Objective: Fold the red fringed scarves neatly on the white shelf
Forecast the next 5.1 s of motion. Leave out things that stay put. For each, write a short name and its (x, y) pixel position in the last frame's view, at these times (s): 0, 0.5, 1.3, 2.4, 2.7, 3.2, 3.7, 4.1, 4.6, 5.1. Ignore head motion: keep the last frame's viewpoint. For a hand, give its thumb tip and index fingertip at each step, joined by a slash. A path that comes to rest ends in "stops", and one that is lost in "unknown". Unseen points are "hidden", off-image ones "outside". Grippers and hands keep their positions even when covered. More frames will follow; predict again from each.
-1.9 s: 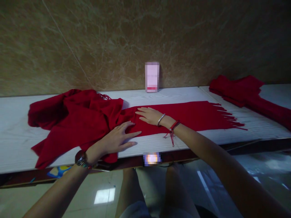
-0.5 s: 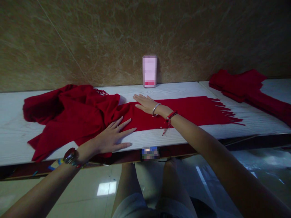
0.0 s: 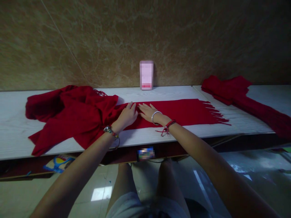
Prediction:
red fringed scarf: (119, 113) (119, 113) (119, 113) (119, 113) (119, 113) (119, 113) (119, 113) (119, 113) (119, 113) (138, 113)
left hand: (135, 112)/(134, 104) (136, 113)/(135, 107) (136, 113)/(135, 107) (136, 113)/(135, 107) (136, 113)/(135, 107) (136, 113)/(135, 107) (145, 110)/(143, 102) (150, 111)/(148, 105) (147, 104)/(148, 101) (150, 105)/(152, 105)
right hand: (139, 114)/(136, 107) (161, 109)/(161, 103) (178, 107)/(178, 102) unknown

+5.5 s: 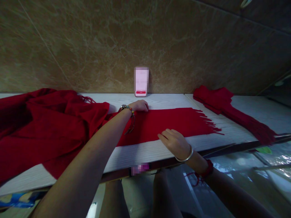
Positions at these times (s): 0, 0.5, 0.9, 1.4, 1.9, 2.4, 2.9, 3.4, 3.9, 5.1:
red fringed scarf: (135, 127) (140, 127) (146, 127) (201, 116) (180, 109) (185, 105) (177, 106) (177, 106) (163, 113) (144, 128)
left hand: (146, 111)/(148, 110) (147, 111)/(148, 109) (152, 108)/(150, 107) (188, 90)/(191, 89) (191, 110)/(193, 109) (189, 104)/(190, 104) (186, 106)/(185, 107) (188, 105)/(187, 101) (184, 117)/(183, 111) (122, 110)/(116, 101)
right hand: (161, 135)/(160, 139) (158, 137)/(157, 140) (162, 135)/(160, 138) (227, 116)/(218, 117) (220, 132)/(212, 131) (218, 126)/(210, 126) (215, 127)/(207, 127) (216, 128)/(207, 126) (190, 121)/(187, 115) (182, 115)/(180, 111)

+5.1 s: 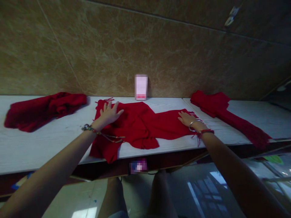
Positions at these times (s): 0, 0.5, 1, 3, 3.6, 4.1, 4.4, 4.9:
red fringed scarf: (139, 124) (135, 125) (135, 124) (120, 127) (121, 130) (123, 129) (124, 129) (121, 127)
left hand: (123, 110)/(119, 103) (116, 112)/(109, 106) (104, 112)/(100, 104) (94, 121)/(96, 114) (124, 117)/(124, 106) (124, 115)/(129, 110) (122, 112)/(125, 106) (118, 110)/(120, 109)
right hand: (178, 117)/(176, 113) (142, 116)/(143, 107) (144, 116)/(144, 108) (148, 116)/(145, 110) (151, 113)/(146, 111) (144, 115)/(142, 112) (146, 118)/(145, 112) (148, 117)/(147, 107)

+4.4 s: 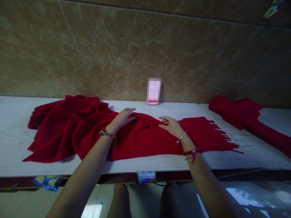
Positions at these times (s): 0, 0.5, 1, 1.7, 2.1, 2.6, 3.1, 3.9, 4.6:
red fringed scarf: (134, 136) (132, 134) (130, 140) (129, 139) (127, 133) (129, 132) (136, 134) (135, 135) (130, 135)
left hand: (133, 117)/(136, 111) (129, 116)/(131, 114) (105, 139)/(113, 138) (105, 145)/(113, 139) (130, 154)/(136, 146) (133, 145)/(141, 141) (131, 143)/(134, 140) (133, 145)/(135, 140) (150, 157)/(148, 155)
right hand: (158, 125)/(158, 119) (161, 125)/(160, 114) (159, 148)/(150, 142) (174, 146)/(167, 141) (169, 137)/(163, 130) (170, 149)/(163, 134) (172, 141)/(165, 139) (170, 146)/(167, 148) (170, 154)/(167, 153)

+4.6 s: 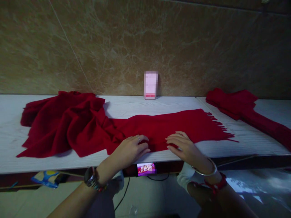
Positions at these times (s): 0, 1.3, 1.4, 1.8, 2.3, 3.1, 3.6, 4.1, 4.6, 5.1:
left hand: (148, 148)/(146, 147) (141, 148)/(143, 146) (146, 152)/(150, 145) (149, 163)/(155, 146) (144, 139)/(148, 132) (160, 139)/(160, 128) (160, 140)/(160, 129) (160, 141)/(160, 129) (161, 143)/(165, 139) (163, 142)/(165, 139)
right hand: (168, 145)/(165, 144) (173, 146)/(166, 146) (172, 146)/(166, 146) (178, 141)/(173, 132) (169, 137)/(166, 128) (189, 133)/(185, 125) (190, 134)/(183, 127) (187, 139)/(177, 136) (186, 141)/(177, 137) (177, 140)/(172, 138)

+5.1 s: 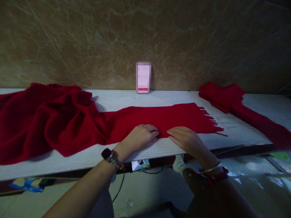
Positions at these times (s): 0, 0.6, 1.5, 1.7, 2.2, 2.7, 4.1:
red fringed scarf: (117, 124) (117, 124) (117, 124) (117, 124) (114, 124) (112, 125) (115, 123)
left hand: (157, 138)/(158, 135) (158, 137)/(159, 134) (156, 131)/(158, 125) (156, 130)/(155, 121) (147, 128)/(143, 118) (144, 130)/(141, 120) (149, 119)/(145, 112)
right hand: (171, 135)/(166, 133) (174, 134)/(166, 133) (173, 128)/(168, 123) (167, 129)/(163, 121) (154, 127)/(152, 118) (186, 125)/(183, 118) (174, 116)/(171, 110)

